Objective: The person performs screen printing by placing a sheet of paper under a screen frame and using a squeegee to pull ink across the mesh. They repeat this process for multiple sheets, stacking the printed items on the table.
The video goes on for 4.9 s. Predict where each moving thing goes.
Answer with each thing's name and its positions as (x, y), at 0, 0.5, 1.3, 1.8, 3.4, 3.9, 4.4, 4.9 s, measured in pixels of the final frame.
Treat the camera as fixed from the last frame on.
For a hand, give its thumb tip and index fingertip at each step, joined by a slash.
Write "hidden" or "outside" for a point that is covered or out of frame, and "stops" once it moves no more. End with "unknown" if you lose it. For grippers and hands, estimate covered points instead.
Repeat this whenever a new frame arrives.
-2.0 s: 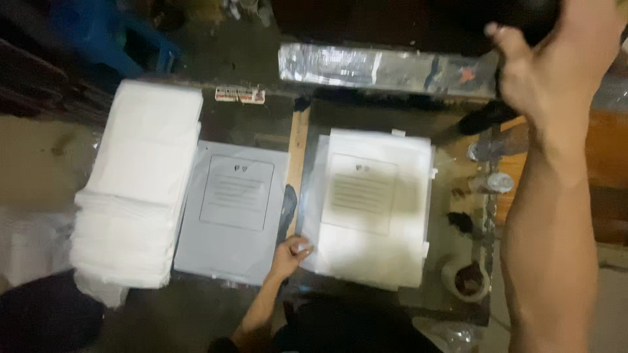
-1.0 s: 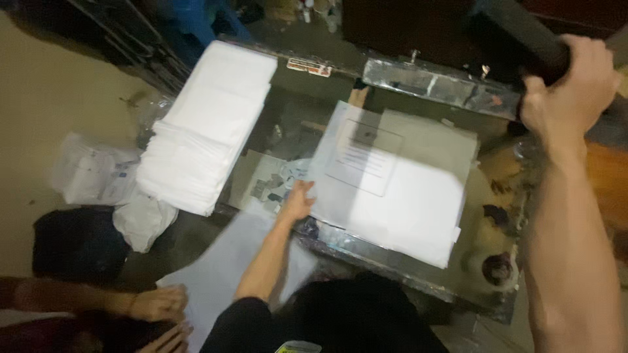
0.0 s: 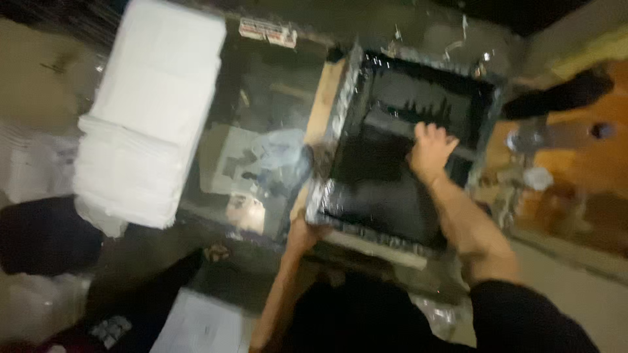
screen printing frame: (402, 152) (415, 161) (484, 65) (420, 187) (468, 122) (482, 93) (497, 62) (419, 173)
black squeegee: (420, 135) (422, 222) outside (443, 220) (589, 80) (618, 47) outside (441, 222)
translucent sheet: hidden hidden (348, 182) (239, 142) (239, 142) (239, 142) (239, 142) hidden
translucent sheet: hidden hidden (428, 214) (428, 214) (397, 203) (388, 178) (364, 187) (226, 171)
left hand: (332, 229)/(310, 216) (339, 230)/(312, 217) (298, 217)/(296, 216) (320, 239)/(309, 209) (346, 226)/(341, 221) (328, 218)/(327, 209) (302, 203)/(302, 190) (319, 232)/(301, 193)
right hand: (417, 150)/(419, 133) (415, 239)/(420, 211) (604, 21)/outside (435, 232)/(448, 210) (560, 110)/outside unknown

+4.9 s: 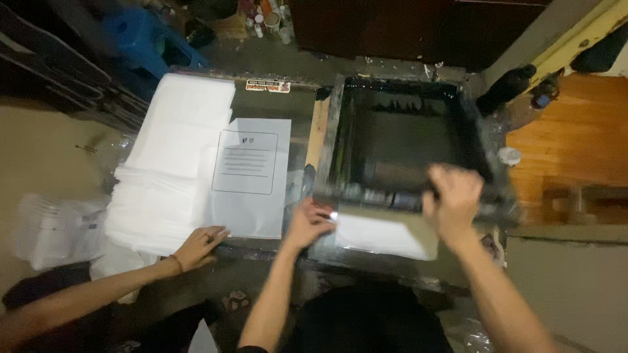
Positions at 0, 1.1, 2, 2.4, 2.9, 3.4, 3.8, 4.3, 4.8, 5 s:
screen printing frame: (404, 145) (422, 66) (425, 40) (421, 36) (423, 35) (426, 27) (424, 89) (394, 155) (394, 158) (392, 153)
black squeegee: (432, 181) (493, 28) outside outside outside outside (483, 48) (409, 132) (406, 139) (396, 202)
translucent sheet: (385, 233) (385, 233) (385, 233) (385, 233) (385, 233) (385, 233) (400, 183) hidden hidden hidden
left hand: (332, 223)/(312, 195) (382, 181)/(369, 170) (380, 166)/(368, 142) (379, 160)/(372, 135) (389, 168)/(374, 132) (389, 166)/(374, 132) (366, 149)/(360, 138) (344, 226)/(336, 212) (343, 230)/(335, 218) (342, 228)/(328, 212)
right hand: (428, 192)/(431, 169) (485, 55)/(498, 13) (482, 15)/outside (480, 6)/outside (471, 10)/outside (471, 8)/outside (467, 73)/(489, 30) (404, 144)/(403, 130) (400, 157)/(399, 131) (393, 208)/(392, 190)

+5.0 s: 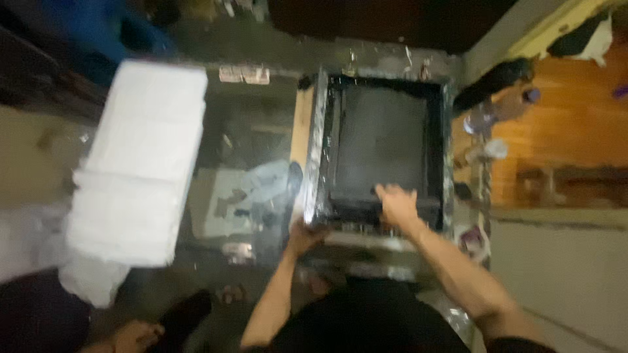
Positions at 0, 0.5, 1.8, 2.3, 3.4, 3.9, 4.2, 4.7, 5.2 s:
screen printing frame: (381, 152) (382, 144) (447, 38) (419, 144) (388, 150) (430, 94) (428, 111) (425, 133) (382, 149)
black squeegee: (385, 203) (384, 154) outside (436, 170) (394, 193) (501, 61) (478, 101) (448, 150) (392, 198)
translucent sheet: hidden hidden (343, 182) (255, 202) hidden hidden hidden hidden hidden
translucent sheet: hidden hidden (445, 149) (445, 149) hidden (391, 186) (372, 172) (256, 181) (256, 181)
left hand: (331, 232)/(314, 214) (329, 225)/(308, 219) (283, 216)/(276, 209) (326, 219)/(309, 197) (331, 224)/(315, 219) (344, 219)/(336, 213) (319, 215)/(312, 213) (321, 217)/(309, 198) (329, 227)/(306, 224)
right hand: (382, 209)/(380, 190) (387, 163)/(383, 150) outside (435, 176)/(443, 159) (391, 201)/(392, 183) (488, 91)/(509, 50) unknown

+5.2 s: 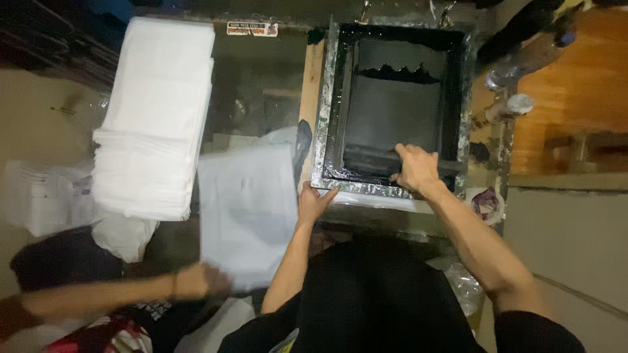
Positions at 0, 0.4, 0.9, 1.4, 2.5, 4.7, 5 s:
screen printing frame: (394, 110) (394, 107) (400, 109) (445, 9) (398, 95) outside outside
black squeegee: (402, 161) (406, 85) (413, 158) outside (401, 163) outside outside
translucent sheet: hidden hidden hidden (392, 141) (258, 133) (258, 133) hidden
translucent sheet: hidden hidden hidden hidden hidden (361, 127) (274, 120)
left hand: (337, 191)/(315, 187) (335, 186)/(318, 179) (316, 177)/(318, 177) (352, 175)/(343, 173) (338, 181)/(314, 170) (310, 163)/(307, 154) (260, 164)/(241, 151)
right hand: (395, 178)/(398, 157) (401, 98)/(400, 78) (400, 165)/(408, 146) outside (394, 171)/(394, 152) outside unknown

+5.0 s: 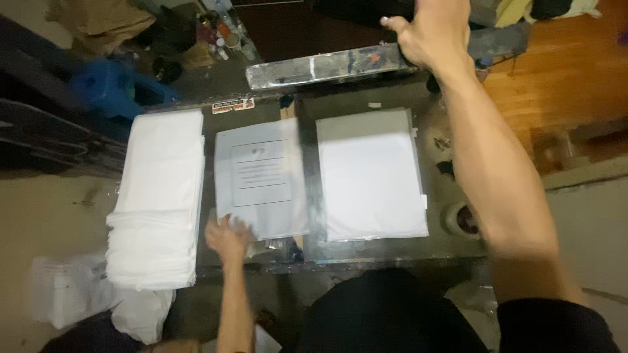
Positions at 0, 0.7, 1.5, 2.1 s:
left hand: (253, 223)/(235, 214) (335, 178)/(334, 180) (329, 182)/(327, 175) (325, 175)/(318, 171)

